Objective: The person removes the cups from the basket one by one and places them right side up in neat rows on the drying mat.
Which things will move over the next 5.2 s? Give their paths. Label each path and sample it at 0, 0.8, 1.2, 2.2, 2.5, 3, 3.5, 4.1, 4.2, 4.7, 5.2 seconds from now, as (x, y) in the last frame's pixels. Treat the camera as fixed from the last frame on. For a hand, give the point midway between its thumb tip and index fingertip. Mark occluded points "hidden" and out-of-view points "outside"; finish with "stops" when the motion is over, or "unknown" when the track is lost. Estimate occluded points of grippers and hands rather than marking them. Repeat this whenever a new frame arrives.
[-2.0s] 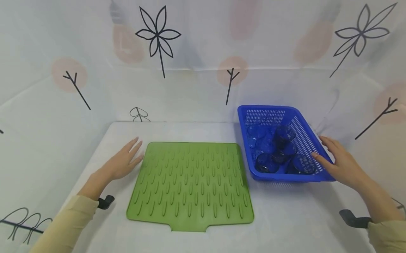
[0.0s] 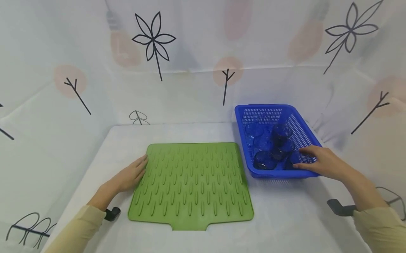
smoky gray glass cup: (298, 160) (297, 160) (296, 158) (298, 151) (295, 147) (285, 144) (271, 143) (252, 140) (250, 139) (241, 138) (231, 139)
right hand: (303, 158) (303, 160) (303, 158) (307, 146) (306, 141) (297, 139) (280, 138) (259, 137) (257, 137) (247, 135) (237, 135)

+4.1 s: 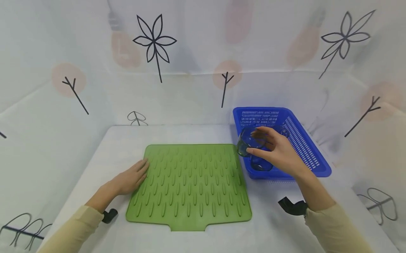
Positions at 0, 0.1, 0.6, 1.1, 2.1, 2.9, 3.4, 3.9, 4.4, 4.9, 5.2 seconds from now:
smoky gray glass cup: (251, 143) (249, 142) (239, 140) (230, 141) (208, 143) (194, 142) (185, 143) (179, 144) (172, 144) (165, 145) (161, 146)
right hand: (258, 140) (255, 140) (246, 138) (236, 138) (213, 139) (199, 139) (190, 140) (185, 141) (177, 141) (170, 141) (165, 142)

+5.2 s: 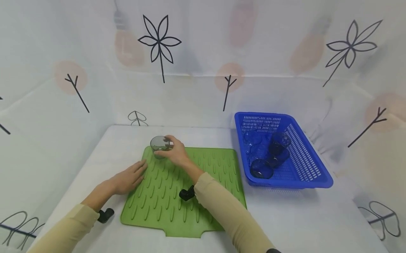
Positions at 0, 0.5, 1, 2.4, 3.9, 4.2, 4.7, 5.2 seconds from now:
right hand: (165, 143) (161, 143) (160, 142) (163, 145) (194, 153) (207, 157) (240, 157) (269, 160)

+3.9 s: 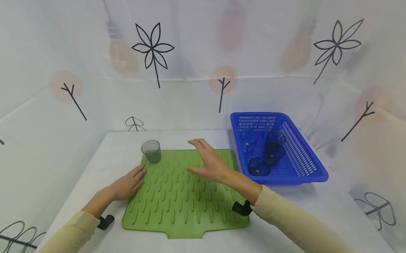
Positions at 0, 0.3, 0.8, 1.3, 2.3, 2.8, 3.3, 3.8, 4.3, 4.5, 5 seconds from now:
right hand: (192, 155) (206, 158) (238, 156) (266, 158) (281, 159) (286, 155) (284, 153) (283, 153) (282, 153) (283, 152) (286, 152)

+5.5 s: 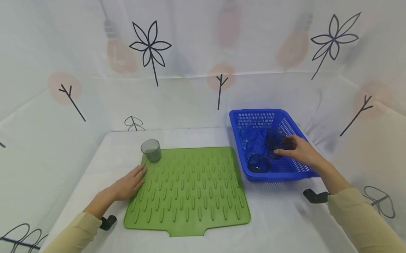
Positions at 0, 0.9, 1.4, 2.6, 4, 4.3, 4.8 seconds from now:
smoky gray glass cup: (278, 148) (277, 144) (274, 141) (254, 141) (226, 146) (219, 144) (208, 145)
right hand: (286, 146) (286, 142) (282, 140) (260, 142) (232, 144) (225, 143) (214, 144)

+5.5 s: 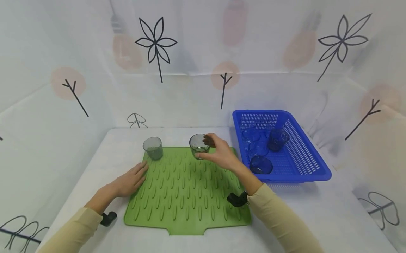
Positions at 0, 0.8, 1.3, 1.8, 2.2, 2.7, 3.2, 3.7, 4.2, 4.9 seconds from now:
smoky gray glass cup: (200, 146) (188, 144) (181, 147) (178, 147) (175, 147) stops
right hand: (205, 145) (193, 142) (186, 145) (183, 145) (180, 144) (180, 144) (185, 146) (193, 148) (199, 153) (224, 154)

